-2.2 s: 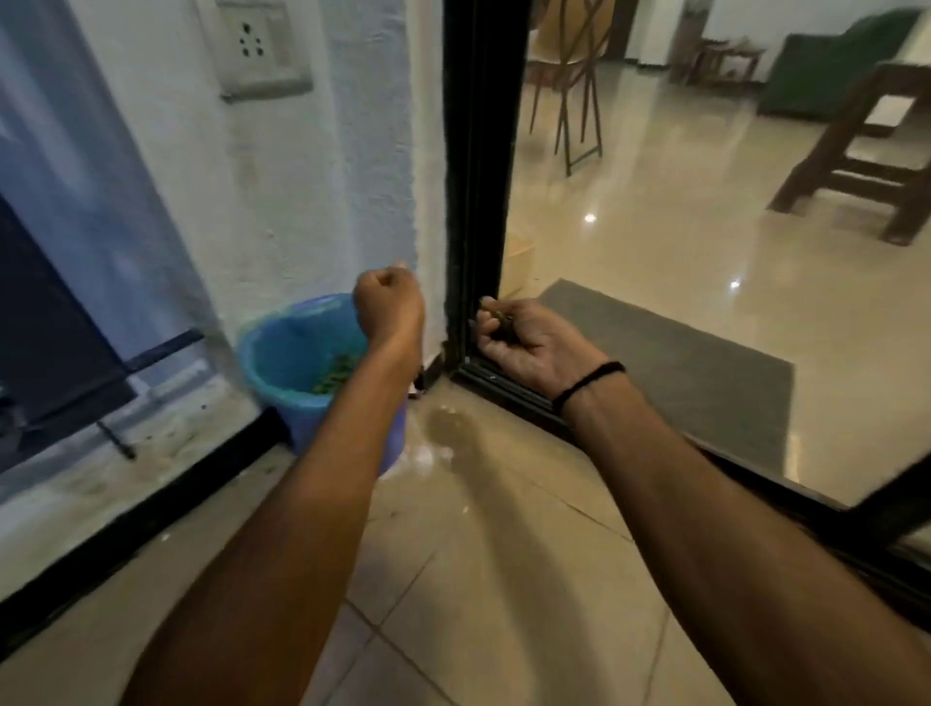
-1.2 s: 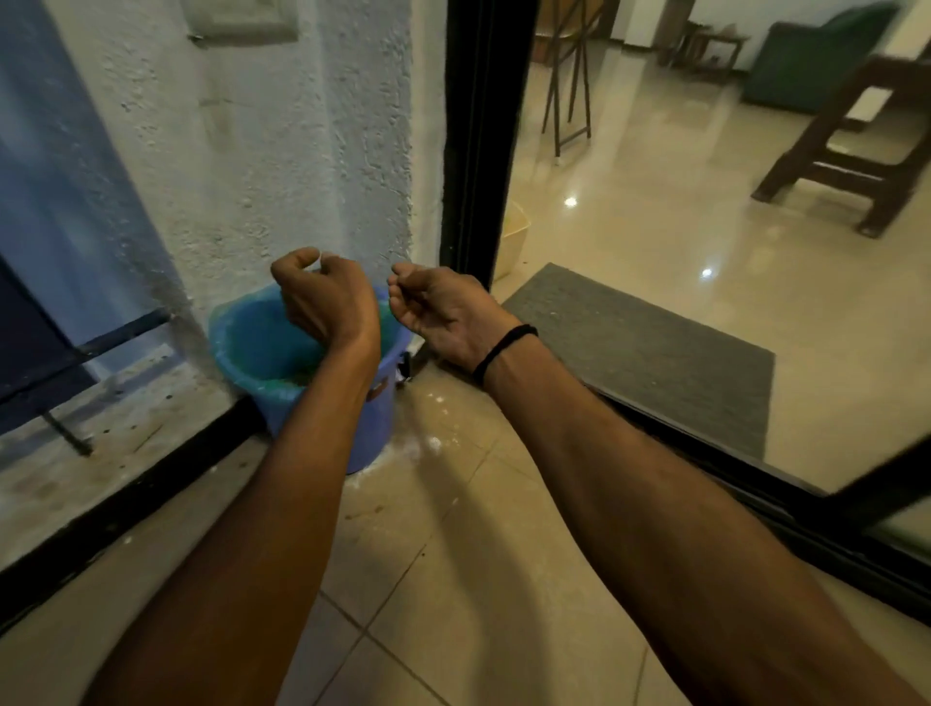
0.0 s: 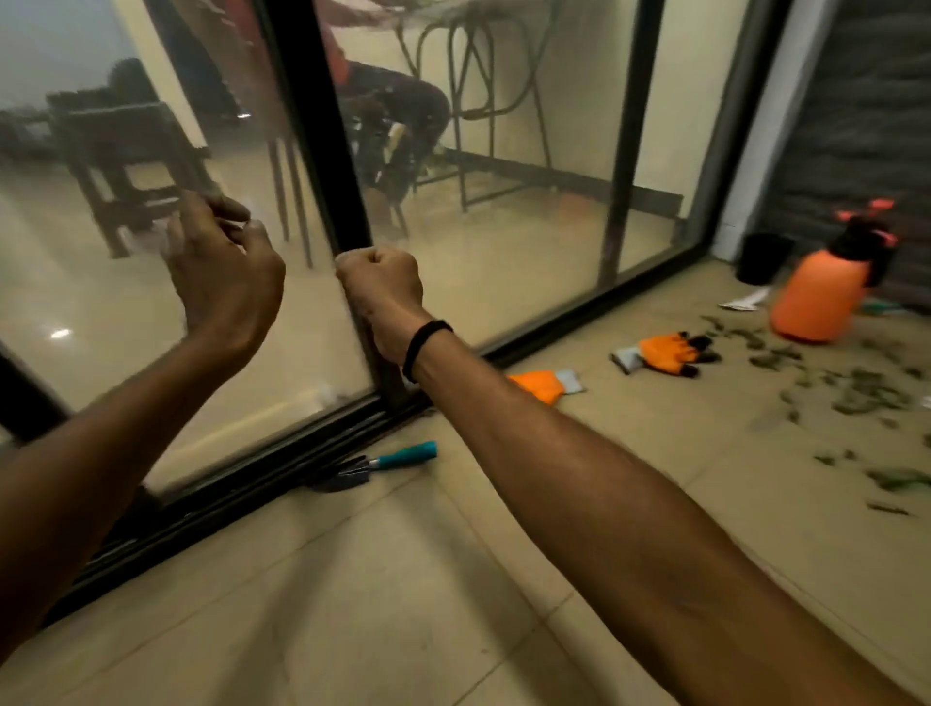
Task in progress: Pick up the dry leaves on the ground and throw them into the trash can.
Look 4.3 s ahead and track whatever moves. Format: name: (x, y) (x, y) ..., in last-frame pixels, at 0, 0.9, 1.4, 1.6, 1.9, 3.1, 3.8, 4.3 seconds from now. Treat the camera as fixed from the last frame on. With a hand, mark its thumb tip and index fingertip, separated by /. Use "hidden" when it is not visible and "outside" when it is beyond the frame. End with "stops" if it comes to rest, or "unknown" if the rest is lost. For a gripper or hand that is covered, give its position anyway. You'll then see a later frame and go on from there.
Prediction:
small clump of dry green leaves: hidden hidden (889, 474) (889, 474) (889, 474) (851, 471) hidden hidden
left hand: (268, 221)/(256, 208) (848, 359)/(841, 344) (845, 448)/(826, 423) (851, 459)/(838, 441) (824, 464)/(834, 454) (852, 477)/(852, 468) (840, 452)/(841, 450) (871, 456)/(841, 442)
right hand: (363, 272)/(364, 277) outside (871, 492)/(903, 498) (893, 501)/(894, 509) outside outside (922, 460)/outside outside

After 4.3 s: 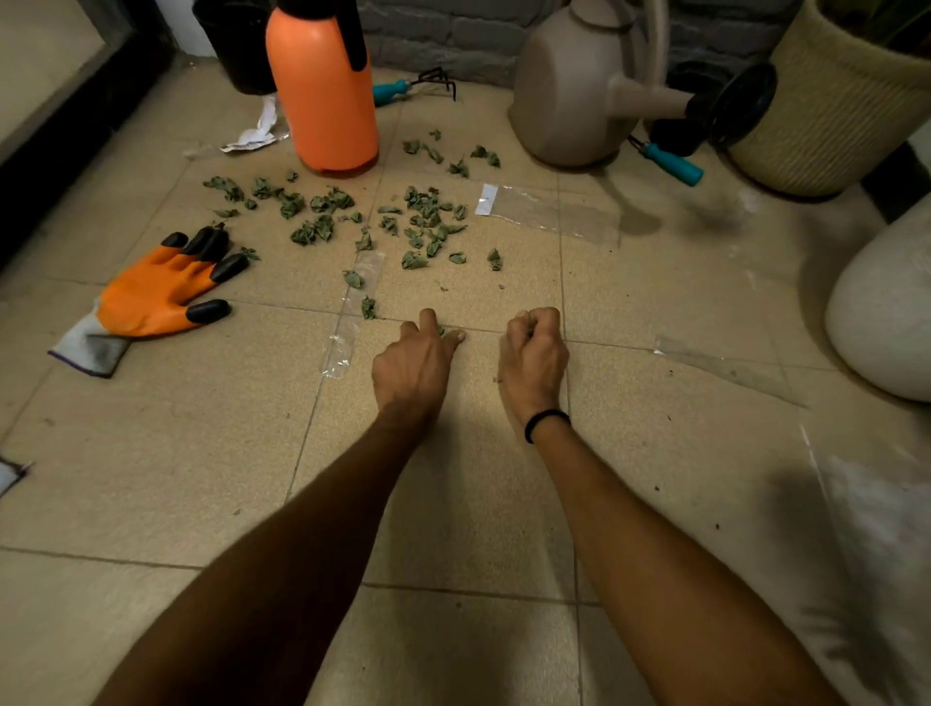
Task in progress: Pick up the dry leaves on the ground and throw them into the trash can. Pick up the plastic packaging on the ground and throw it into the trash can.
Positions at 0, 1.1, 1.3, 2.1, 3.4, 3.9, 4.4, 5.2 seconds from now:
handful of dry green leaves: hidden (486, 407) (333, 509) hidden hidden hidden hidden hidden
left hand: (452, 330)/(423, 322) (327, 391)/(330, 401) (125, 543)/(91, 548) unknown
right hand: (522, 324)/(521, 326) (456, 370)/(476, 377) (279, 458)/(301, 463) unknown

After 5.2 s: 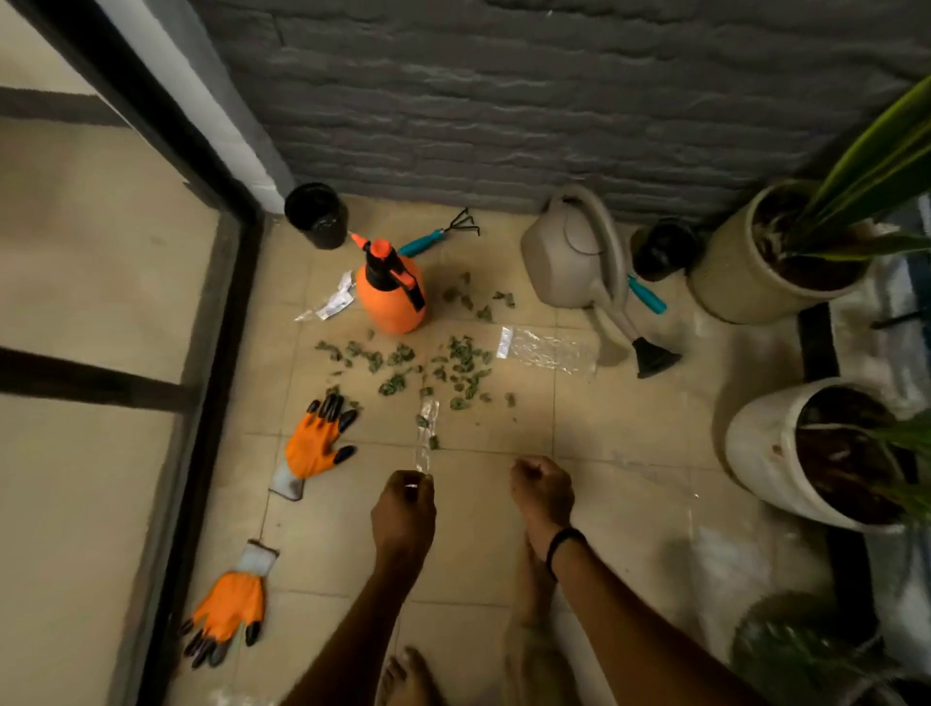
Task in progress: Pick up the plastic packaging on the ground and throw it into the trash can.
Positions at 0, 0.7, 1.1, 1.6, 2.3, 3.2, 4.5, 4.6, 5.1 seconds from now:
handful of dry green leaves: (464, 377) (464, 377) (464, 377) (464, 377) (464, 377) (466, 359) (427, 424) (402, 444) hidden
small clump of dry green leaves: hidden (426, 390) (426, 390) (426, 390) (421, 381) (439, 368) hidden hidden hidden
left hand: (424, 476)/(424, 482) (392, 421)/(377, 406) (387, 417)/(380, 411) (350, 437)/(345, 409) (421, 389)/(421, 393) (436, 370)/(437, 364) (328, 428)/(350, 436) (297, 453)/(322, 458) unknown
right hand: (511, 463)/(508, 466) (497, 409)/(497, 403) (455, 434)/(454, 429) (448, 427)/(448, 422) (475, 387)/(478, 377) (466, 364)/(480, 358) (411, 401)/(417, 409) (387, 417)/(394, 424) unknown

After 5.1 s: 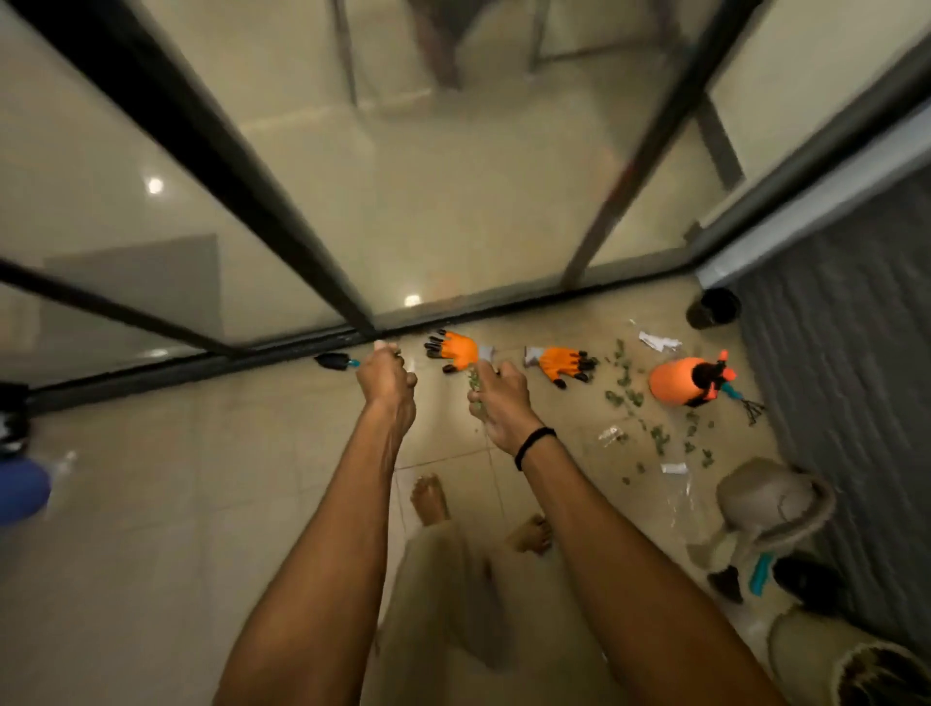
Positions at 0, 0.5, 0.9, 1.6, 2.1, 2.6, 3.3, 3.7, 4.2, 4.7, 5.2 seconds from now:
handful of dry green leaves: (476, 392) outside outside outside outside hidden hidden hidden hidden hidden hidden
left hand: (371, 351)/(381, 350) outside outside outside outside outside outside outside outside (584, 602)/(567, 615) (710, 515)/(705, 529)
right hand: (460, 367)/(468, 375) outside outside outside outside outside outside outside outside outside (726, 592)/(730, 593)

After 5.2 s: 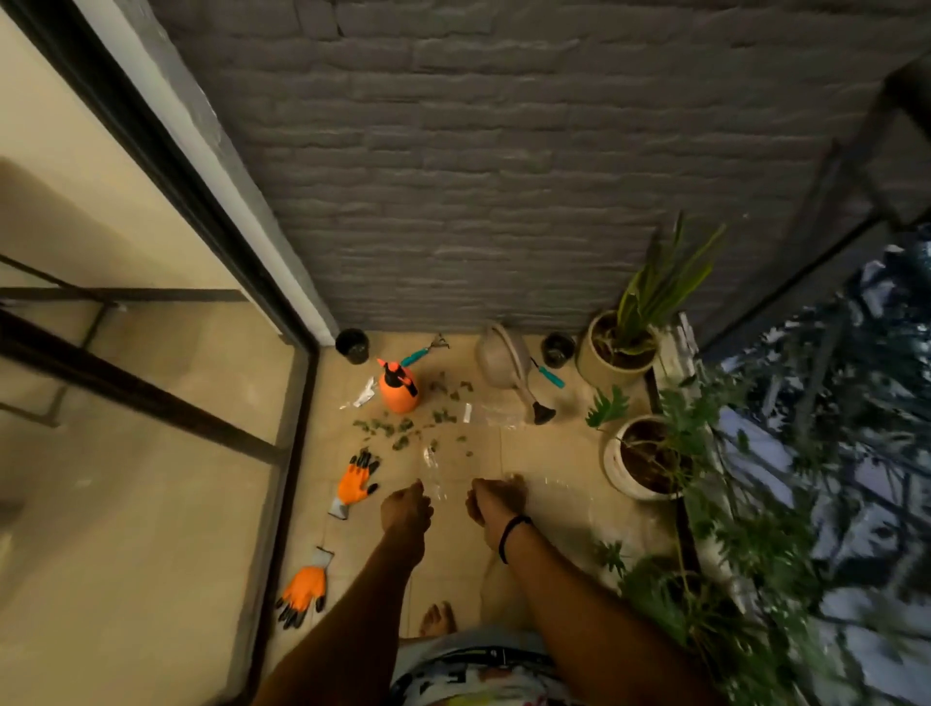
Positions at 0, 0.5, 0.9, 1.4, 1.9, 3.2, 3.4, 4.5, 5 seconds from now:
handful of dry green leaves: (455, 392) (455, 392) (455, 392) (455, 392) (451, 397) (440, 415) (442, 414) (434, 427) hidden
left hand: (421, 479)/(427, 488) (439, 360)/(434, 366) (426, 357)/(419, 363) (442, 384)/(433, 370) (447, 388)/(442, 378) (432, 417)/(433, 415) (436, 417)/(435, 407) (399, 419)/(400, 421) (333, 453)/(337, 452)
right hand: (473, 483)/(468, 486) (469, 357)/(463, 362) (460, 348)/(455, 355) (451, 372)/(462, 367) (457, 400)/(455, 395) (448, 420)/(447, 420) (451, 419)/(449, 411) (432, 418)/(430, 416) (367, 412)/(367, 407)

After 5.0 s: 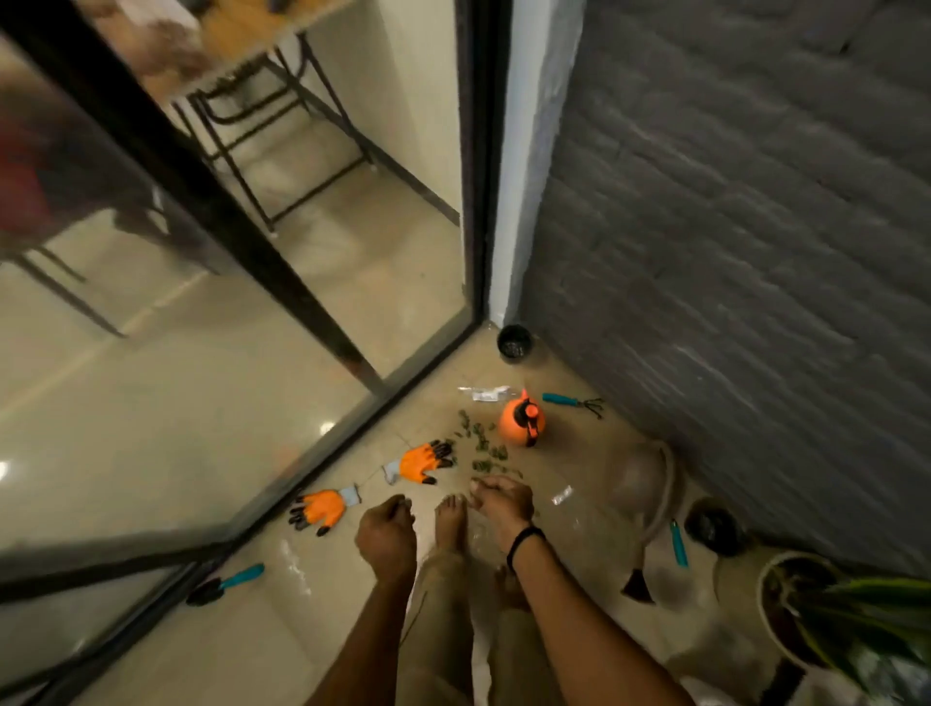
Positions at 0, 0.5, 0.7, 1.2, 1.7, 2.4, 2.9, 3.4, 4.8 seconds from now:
left hand: (402, 512)/(407, 512) outside outside outside outside outside outside outside outside
right hand: (465, 497)/(468, 496) outside outside outside outside outside outside outside outside

